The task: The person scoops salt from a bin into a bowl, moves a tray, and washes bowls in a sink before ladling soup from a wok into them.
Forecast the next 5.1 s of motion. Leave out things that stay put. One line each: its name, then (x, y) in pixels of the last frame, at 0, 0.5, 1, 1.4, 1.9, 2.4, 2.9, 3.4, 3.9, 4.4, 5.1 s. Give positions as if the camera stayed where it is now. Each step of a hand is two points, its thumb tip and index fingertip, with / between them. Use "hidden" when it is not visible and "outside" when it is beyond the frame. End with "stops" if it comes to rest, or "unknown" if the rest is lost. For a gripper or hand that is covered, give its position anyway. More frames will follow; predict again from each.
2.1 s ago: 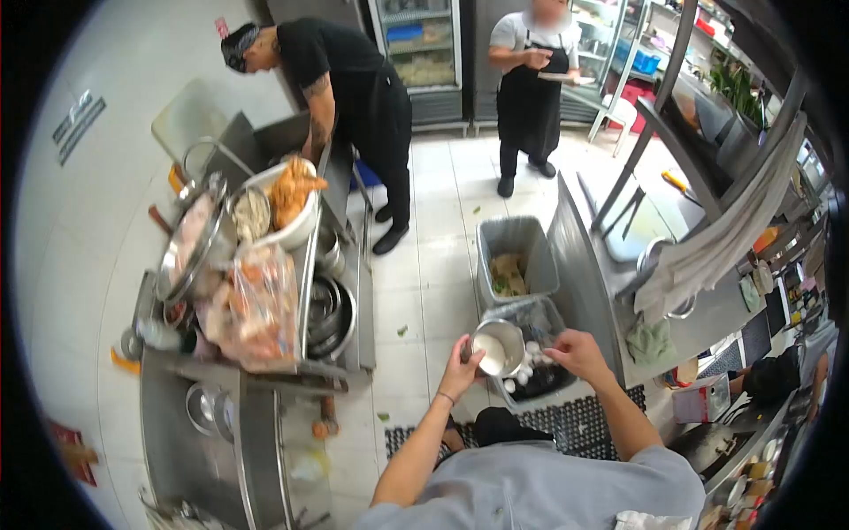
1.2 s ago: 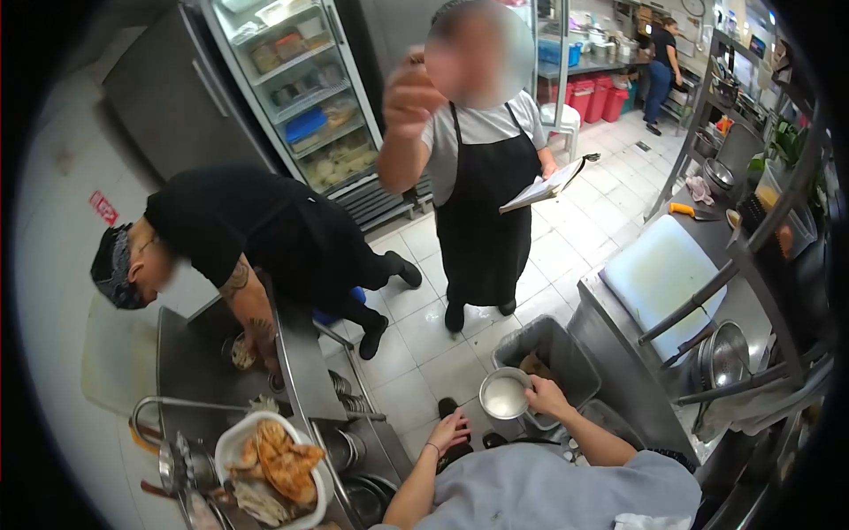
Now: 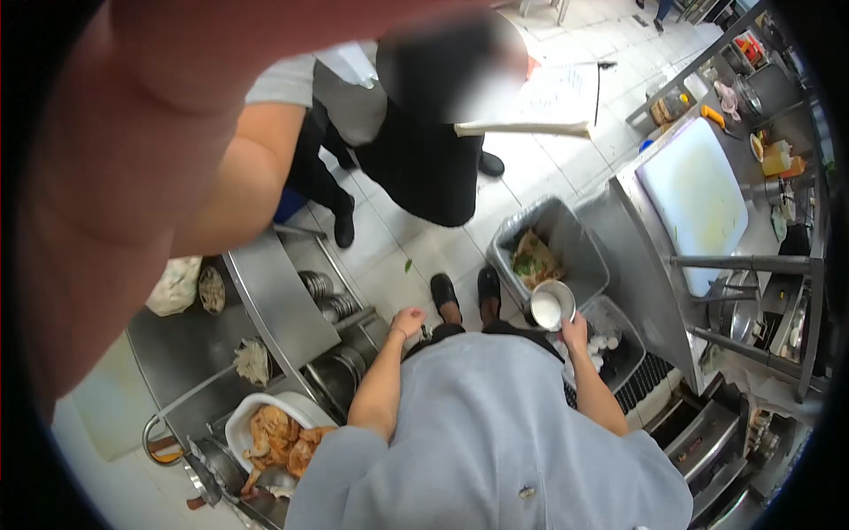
small steel salt pot: (552, 305) (555, 295) (560, 290) (560, 287) (531, 239) (544, 166) (598, 89) (657, 34) (667, 31) outside outside
left hand: (426, 313)/(422, 313) (440, 304)/(435, 305) (437, 300)/(433, 300) (439, 302)/(434, 305) (434, 269)/(431, 272) (436, 148)/(432, 149) (514, 107)/(507, 110) (578, 62)/(572, 66) (616, 5)/(611, 7) outside outside
right hand: (565, 317)/(563, 314) (563, 308)/(563, 302) (570, 303)/(568, 297) (569, 301)/(568, 294) (543, 256)/(545, 251) (542, 205)/(542, 203) (583, 126)/(586, 125) (647, 67)/(647, 68) (659, 58)/(659, 59) outside outside

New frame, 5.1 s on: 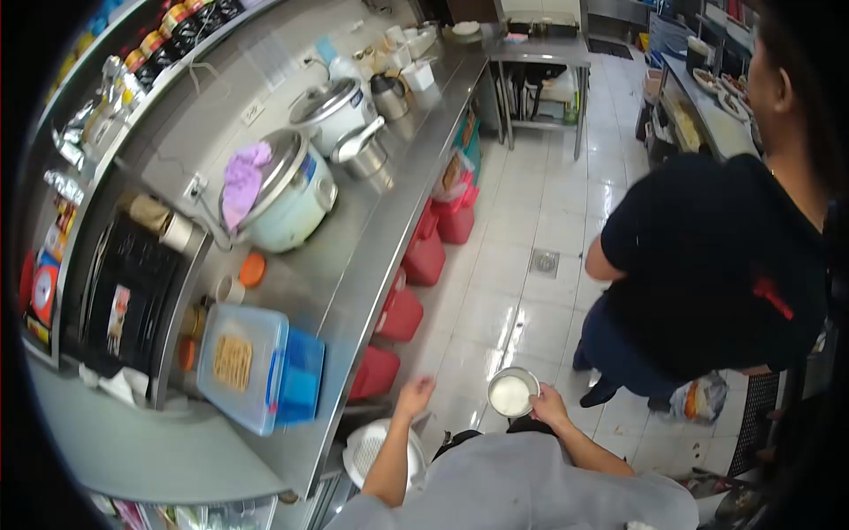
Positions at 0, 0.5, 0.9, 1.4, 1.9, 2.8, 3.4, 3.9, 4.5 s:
small steel salt pot: (513, 392) (519, 232) (534, 184) (513, 134) (513, 145) (500, 191) (504, 154) stops
metal tray with cardboard and white basket: hidden hidden hidden hidden hidden (450, 118) (448, 125) (469, 132) (535, 134)
left hand: (434, 385)/(430, 382) (465, 293)/(465, 297) (529, 264)/(525, 271) (540, 188)/(540, 197) (524, 131)/(525, 136) (444, 134)/(439, 139) (444, 145)/(441, 147) (457, 149)/(457, 151) (513, 139)/(504, 140)
right hand: (532, 398)/(530, 393) (535, 235)/(534, 233) (545, 183)/(545, 184) (524, 132)/(525, 134) (520, 138)/(520, 140) (508, 191)/(506, 188) (486, 135)/(484, 139) (492, 112)/(488, 110) (587, 126)/(585, 126)

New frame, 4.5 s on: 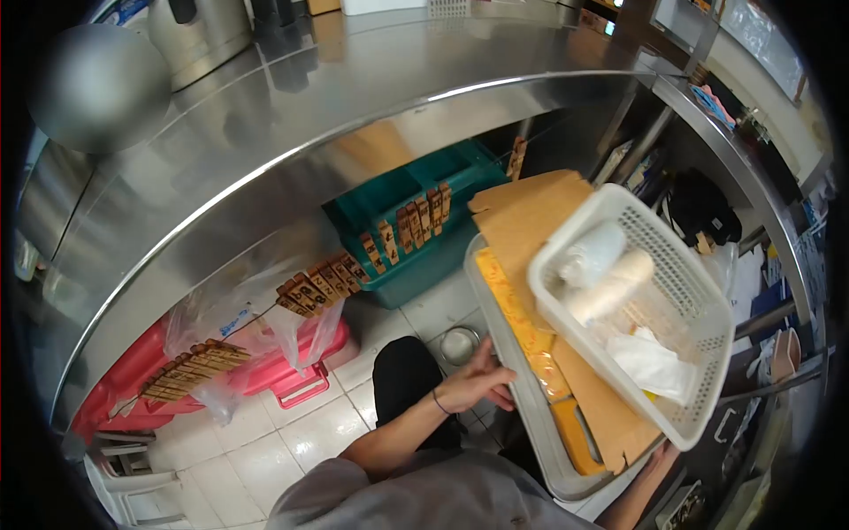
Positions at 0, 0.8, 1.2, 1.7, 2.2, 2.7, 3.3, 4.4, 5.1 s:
metal tray with cardboard and white basket: (590, 338) (766, 264) (755, 186) hidden hidden hidden hidden hidden hidden
teal plastic salt bin: (422, 245) (422, 245) (422, 245) (422, 245) (424, 248) (486, 284) (546, 307) stops
teal bin lid: (414, 212) (414, 212) (414, 212) (414, 212) (419, 214) (489, 270) (553, 293) (584, 293) (601, 238)
teal lid insert panel: (405, 196) (405, 196) (405, 196) (405, 196) (421, 188) (504, 250) (580, 282) (603, 260) (608, 223)
left hand: (512, 373)/(503, 330) (802, 304)/(782, 275) (769, 185)/(751, 167) (451, 251)/(447, 247) (359, 272)/(337, 274) (394, 298)/(386, 292) (476, 250)/(468, 254) (520, 296)/(504, 259) (548, 224)/(553, 199)

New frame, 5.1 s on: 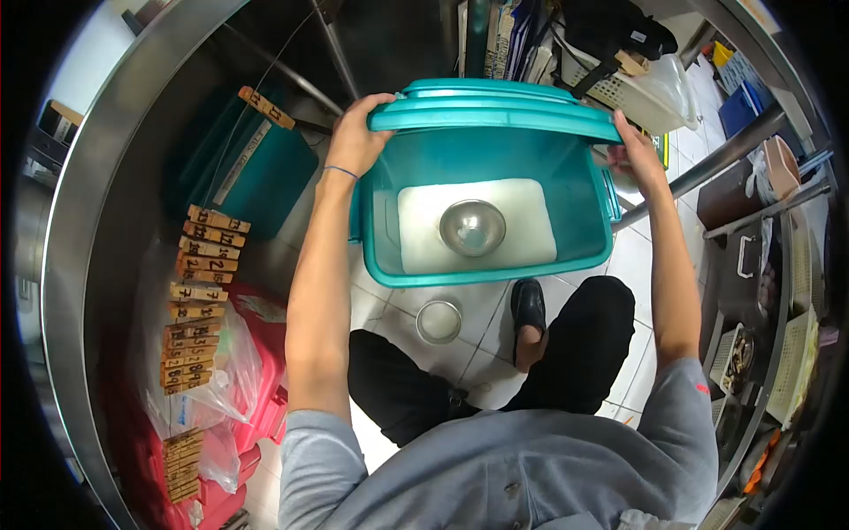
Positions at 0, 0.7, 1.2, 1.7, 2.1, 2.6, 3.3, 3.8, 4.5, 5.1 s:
small steel salt pot: (439, 322) (439, 322) (439, 322) (437, 321) (429, 321) (384, 273) (466, 196) (453, 193) (430, 199) (433, 179)
teal bin lid: (491, 109) (496, 101) (487, 98) (402, 113) stops
teal lid insert panel: (488, 87) (497, 109) (486, 109) (407, 120) stops
round steel bowl: (472, 228) (472, 226) (476, 192) (460, 216) (452, 239) (492, 164) (477, 150) (515, 200) (510, 185) (511, 119)
left hand: (402, 131)/(393, 99) (419, 125)/(404, 119) (433, 129)/(415, 103) (419, 326)/(410, 325) (414, 331)/(409, 329) (342, 285)/(331, 284) (442, 187)/(436, 189) (423, 203)/(416, 203) (411, 207)/(403, 207) (420, 196)/(411, 196)
right hand: (620, 116)/(613, 131) (497, 223)/(512, 220) (497, 186)/(495, 182) (484, 218)/(483, 215) (480, 226)/(483, 224) (532, 159)/(537, 151) (525, 168)/(540, 169) (539, 201)/(534, 195) (546, 180)/(550, 176) (556, 154)/(561, 155)

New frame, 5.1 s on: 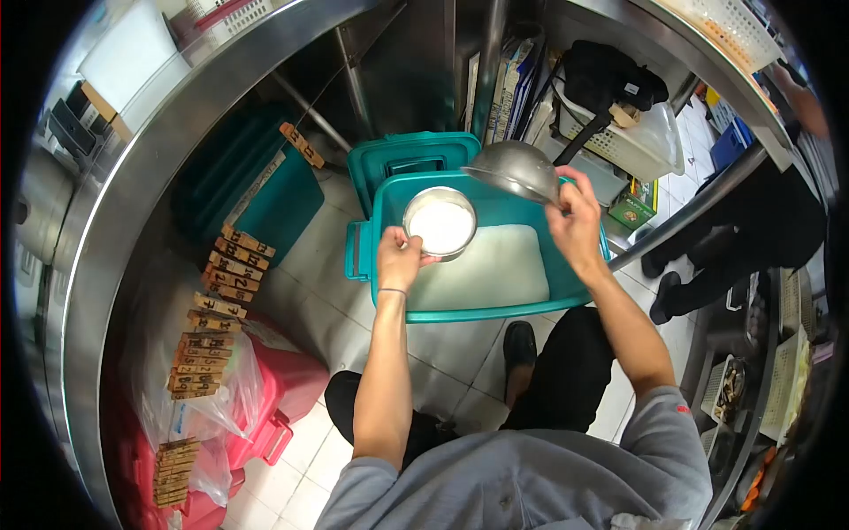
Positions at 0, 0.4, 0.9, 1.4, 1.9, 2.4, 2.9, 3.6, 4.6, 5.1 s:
small steel salt pot: (439, 223) (435, 230) (433, 237) (462, 224) (438, 225) (426, 227) (472, 234) (471, 230) (501, 237) (507, 212)
round steel bowl: (513, 172) (509, 285) (512, 237) (478, 177) (461, 271) (488, 252) (487, 187) (534, 225) (505, 269) (505, 269)
left hand: (426, 238)/(418, 238) (413, 243)/(407, 243) (417, 244)/(408, 244) (437, 234)/(428, 234) (411, 243)/(405, 242) (407, 238)/(397, 240) (450, 237)/(442, 236) (452, 234)/(444, 232) (462, 213)/(457, 203) (468, 246)/(446, 237)
right hand: (551, 203)/(556, 204) (525, 267)/(519, 264) (544, 226)/(546, 221) (529, 200)/(532, 193) (483, 257)/(474, 250) (516, 242)/(507, 236) (535, 197)/(534, 190) (567, 221)/(572, 216) (528, 228)/(534, 231) (537, 209)/(542, 212)

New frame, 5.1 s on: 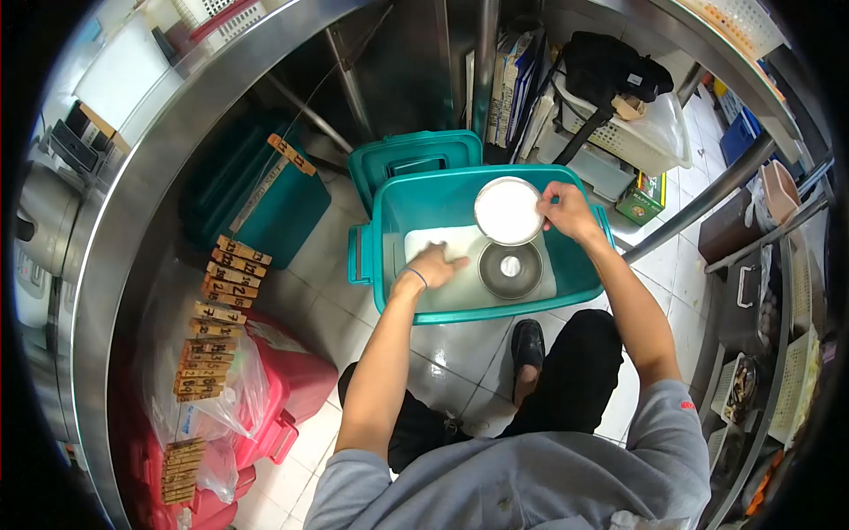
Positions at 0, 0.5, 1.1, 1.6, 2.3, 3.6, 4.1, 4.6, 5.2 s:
small steel salt pot: (509, 211) (460, 222) (494, 144) outside outside stops
teal bin lid: (414, 156) (414, 156) (403, 161) (393, 165) (494, 204) (482, 247) (484, 242) (497, 237) (486, 240)
teal lid insert panel: (418, 164) (418, 164) (409, 168) (402, 171) (491, 158) (405, 169) (412, 171) (426, 124) (490, 217)
left hand: (470, 246)/(449, 236) (418, 222)/(417, 233) (413, 136)/(404, 152) unknown
right hand: (539, 207)/(545, 209) (490, 208)/(498, 210) (469, 150)/(464, 132) (442, 131)/(439, 118) (622, 170)/(629, 161) (596, 186)/(593, 187) (587, 217)/(599, 207) (580, 197)/(580, 186) (566, 210)/(582, 191)

